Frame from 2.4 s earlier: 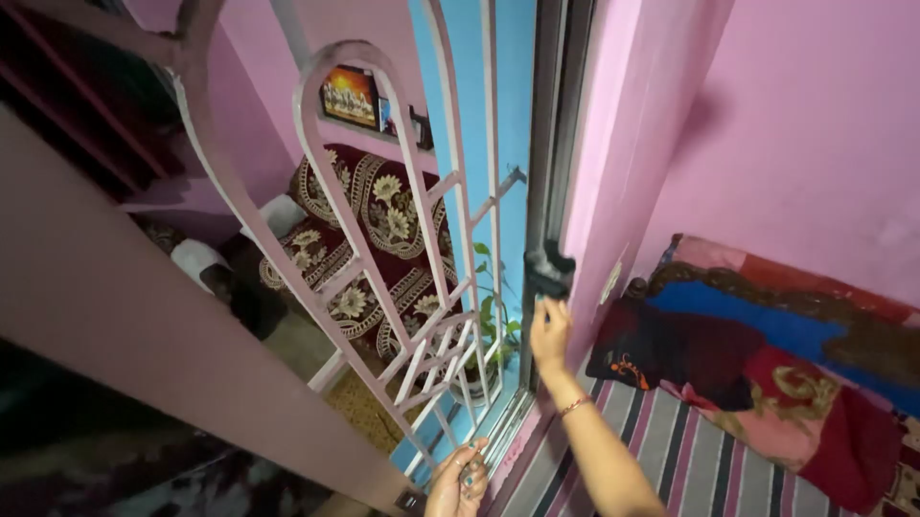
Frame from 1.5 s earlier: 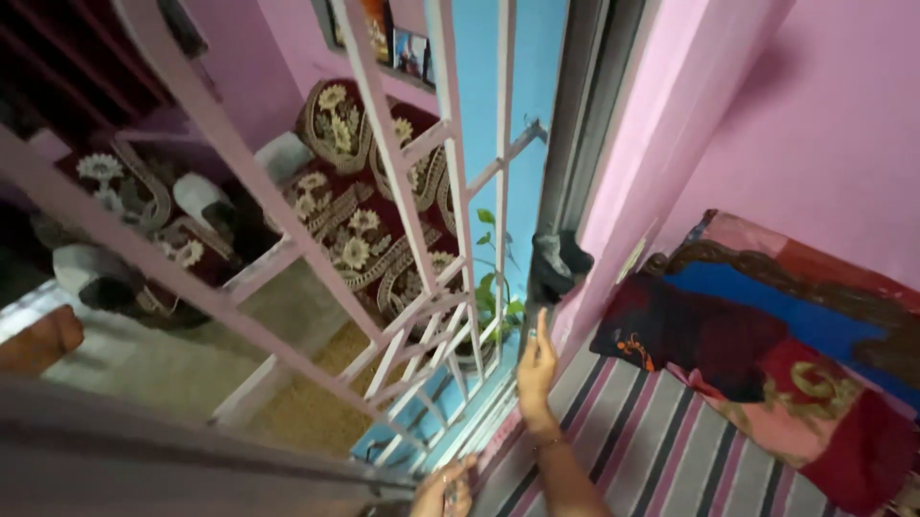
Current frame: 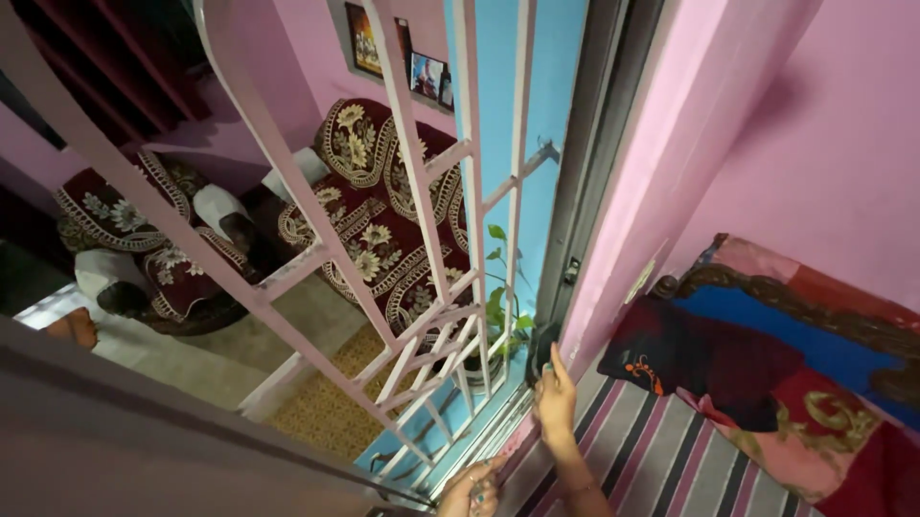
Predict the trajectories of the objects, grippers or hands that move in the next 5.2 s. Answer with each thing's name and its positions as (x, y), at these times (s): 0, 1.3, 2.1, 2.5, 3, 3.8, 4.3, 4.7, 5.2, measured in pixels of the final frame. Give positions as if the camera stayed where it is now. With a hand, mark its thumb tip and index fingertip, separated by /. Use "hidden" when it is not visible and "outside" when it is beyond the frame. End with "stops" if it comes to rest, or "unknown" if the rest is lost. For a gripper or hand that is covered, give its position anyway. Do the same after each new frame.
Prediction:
black and grey cloth: (542, 350) (546, 306) (549, 307) (530, 332) (552, 364) (544, 367) (539, 368) (549, 364) (550, 354)
blue-handled knife: hidden hidden hidden (600, 369) (591, 283) hidden hidden (594, 283) (614, 364)
left hand: (486, 465)/(501, 461) (469, 471)/(482, 466) (520, 324)/(536, 326) (518, 329)/(516, 340) (531, 357)/(527, 369) (528, 357)/(524, 365) (522, 357)/(517, 368) (533, 359)/(529, 370) (532, 354)/(533, 361)
right hand: (544, 368)/(552, 346) (572, 335)/(579, 288) (565, 336)/(571, 300) (614, 398)/(610, 368) (625, 304)/(607, 293) (584, 258)/(585, 254) (578, 254)/(584, 242) (601, 275)/(609, 269) (631, 384)/(628, 358)

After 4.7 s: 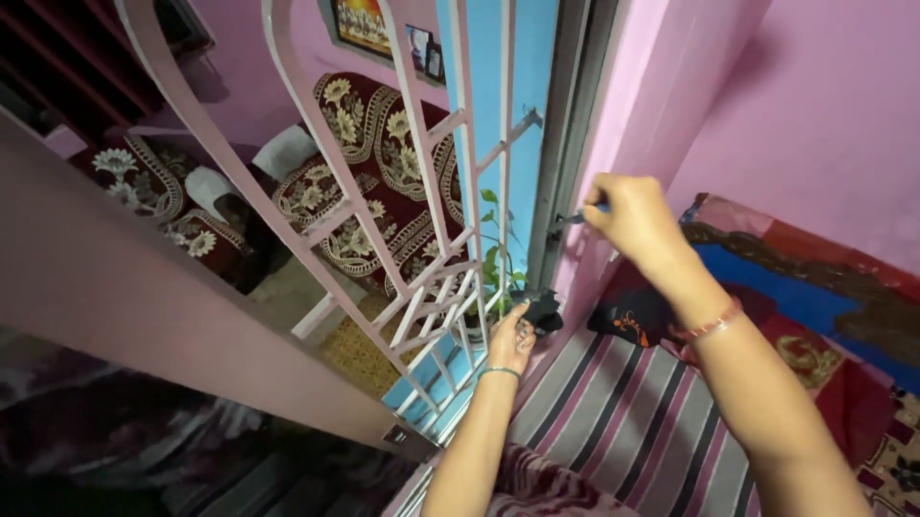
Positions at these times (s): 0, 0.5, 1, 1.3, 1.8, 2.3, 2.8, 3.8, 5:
black and grey cloth: (539, 309) (540, 300) (539, 325) (544, 330) (544, 332) (572, 347) (642, 346) (661, 351) (601, 360)
blue-handled knife: (578, 218) (596, 292) (579, 287) (573, 291) (578, 295) (594, 361) (669, 330) (687, 325) (611, 333)
left hand: (524, 304)/(520, 315) (524, 301)/(524, 307) (520, 321)/(522, 330) (525, 325)/(527, 332) (524, 326)/(526, 333) (563, 343)/(562, 347) (560, 276)/(558, 271) (556, 264)/(553, 278) (552, 343)/(558, 333)
right hand: (584, 211)/(591, 205) (611, 308)/(608, 286) (583, 324)/(578, 292) (574, 334)/(569, 295) (582, 336)/(580, 304) (596, 376)/(609, 342) (663, 355)/(667, 344) (682, 351)/(690, 339) (618, 368)/(619, 354)

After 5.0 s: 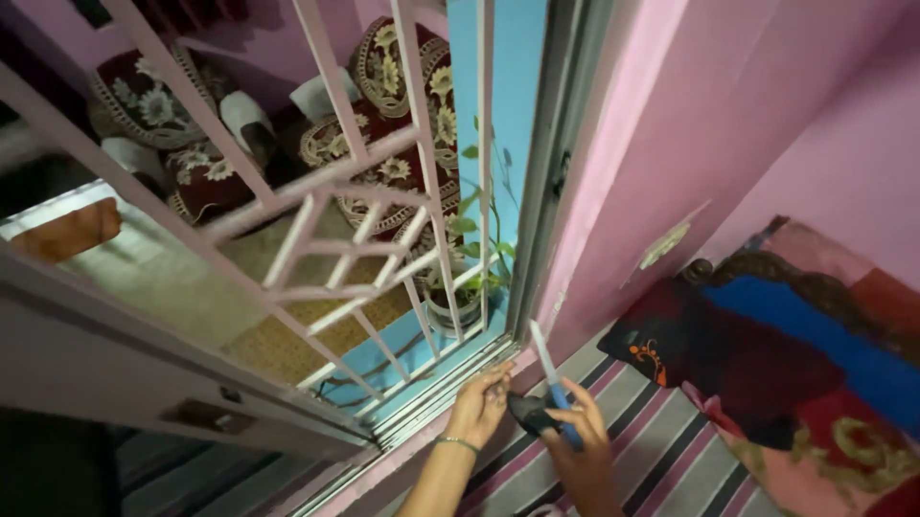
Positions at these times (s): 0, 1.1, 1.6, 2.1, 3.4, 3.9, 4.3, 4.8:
black and grey cloth: (530, 414) (470, 424) (455, 422) (451, 425) (543, 297) (534, 317) (525, 350) (529, 339)
blue-handled knife: (553, 385) (572, 420) hidden hidden hidden hidden hidden (536, 338)
left hand: (498, 375)/(510, 364) (453, 410)/(451, 414) (438, 415)/(429, 420) (435, 411)/(427, 417) (527, 297)/(524, 302) (528, 323)/(525, 325) (519, 348)/(516, 349) (523, 318)/(517, 323)
right hand: (549, 430)/(553, 413) (556, 455)/(578, 427) unknown

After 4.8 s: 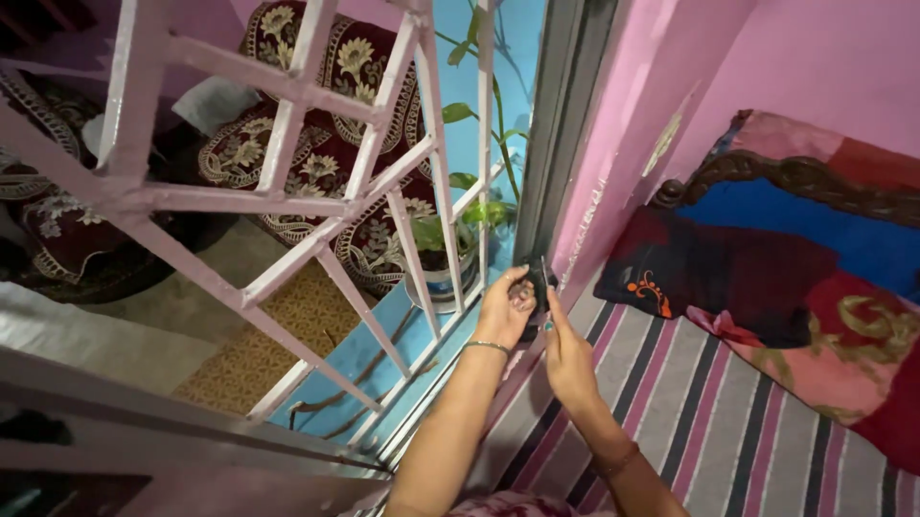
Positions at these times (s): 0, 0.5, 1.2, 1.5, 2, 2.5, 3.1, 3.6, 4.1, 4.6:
black and grey cloth: (536, 287) (541, 226) (541, 229) (536, 252) (526, 299) (531, 332) (518, 344) (500, 365) (486, 374) (483, 367)
blue-handled knife: (546, 281) (549, 242) hidden hidden hidden hidden hidden (589, 367) (542, 353) (548, 339)
left hand: (520, 268)/(516, 275) (513, 214)/(513, 224) (519, 232)/(528, 222) (536, 266)/(528, 255) (534, 312)/(523, 303) (486, 357)/(499, 351) (500, 361)/(504, 359) (475, 354)/(475, 369) (465, 388)/(461, 388) (465, 413)/(482, 404)
right hand: (549, 329)/(555, 290) (552, 302)/(554, 254) (544, 268)/(549, 230) (527, 300)/(541, 264) (533, 335)/(537, 312) (553, 339)/(541, 319) (545, 397)/(525, 353) (583, 388)/(585, 385) (523, 353)/(527, 349) (573, 366)/(550, 332)

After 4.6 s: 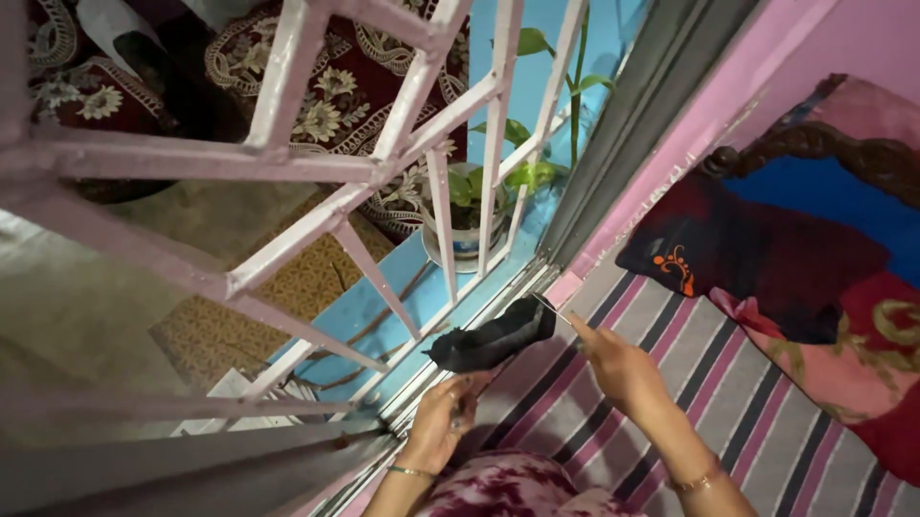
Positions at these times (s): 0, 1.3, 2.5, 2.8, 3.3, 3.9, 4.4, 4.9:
black and grey cloth: (492, 337) (518, 315) (531, 300) (518, 312) (496, 328) (511, 325) (538, 299) (533, 300)
blue-handled knife: (566, 319) (539, 298) (540, 334) (554, 314) (547, 337) (449, 378) (495, 301) (501, 316)
left hand: (466, 383)/(485, 376) (492, 336)/(499, 322) (498, 328)/(506, 314) (492, 333)/(499, 319) (470, 352)/(476, 334) (434, 365)/(439, 356) stops
right hand: (590, 351)/(571, 311) (557, 312)/(548, 301) (533, 319)/(535, 306) (547, 293)/(541, 294) (532, 313)/(528, 313) (444, 356)/(446, 349) (486, 290)/(484, 286) (491, 298)/(489, 298)

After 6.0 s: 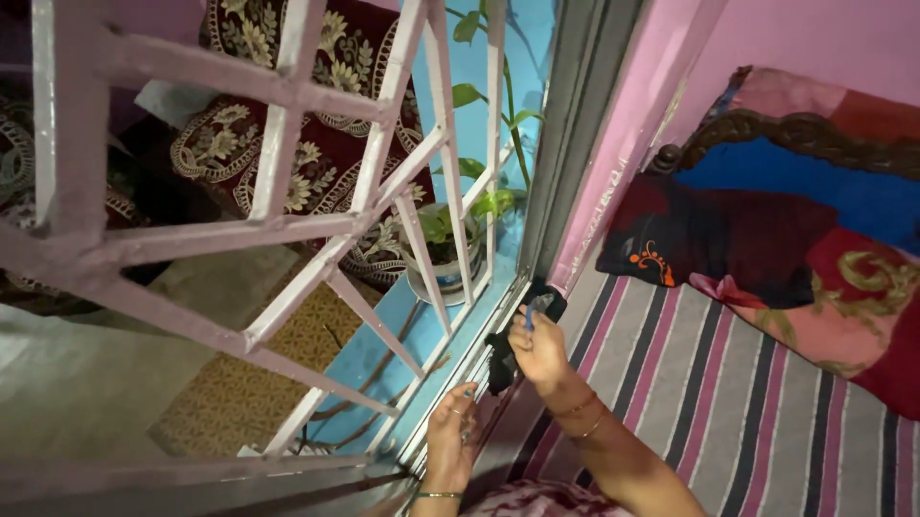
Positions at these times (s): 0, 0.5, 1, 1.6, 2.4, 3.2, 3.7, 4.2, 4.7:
black and grey cloth: (512, 336) (519, 329) (526, 317) (548, 292) (525, 323) (532, 324) (501, 362) (501, 366) (503, 359)
blue-handled knife: (529, 317) (540, 322) (555, 311) (554, 322) (580, 357) (582, 297) (508, 396) (543, 350) (550, 318)
left hand: (466, 396)/(473, 388) (469, 406)/(474, 397) (499, 354)/(504, 347) (524, 277)/(526, 277) (504, 311)/(508, 316) (463, 372)/(473, 375) (455, 414)/(464, 406) (475, 393)/(488, 376) (477, 393)/(483, 380)
right hand: (532, 311)/(523, 310) (545, 324)/(532, 326) (559, 323)/(553, 314) (561, 334)/(563, 322) (588, 365)/(589, 351) (545, 307)/(551, 294) (492, 400)/(495, 381) (577, 393)/(548, 353) (572, 329)/(549, 314)

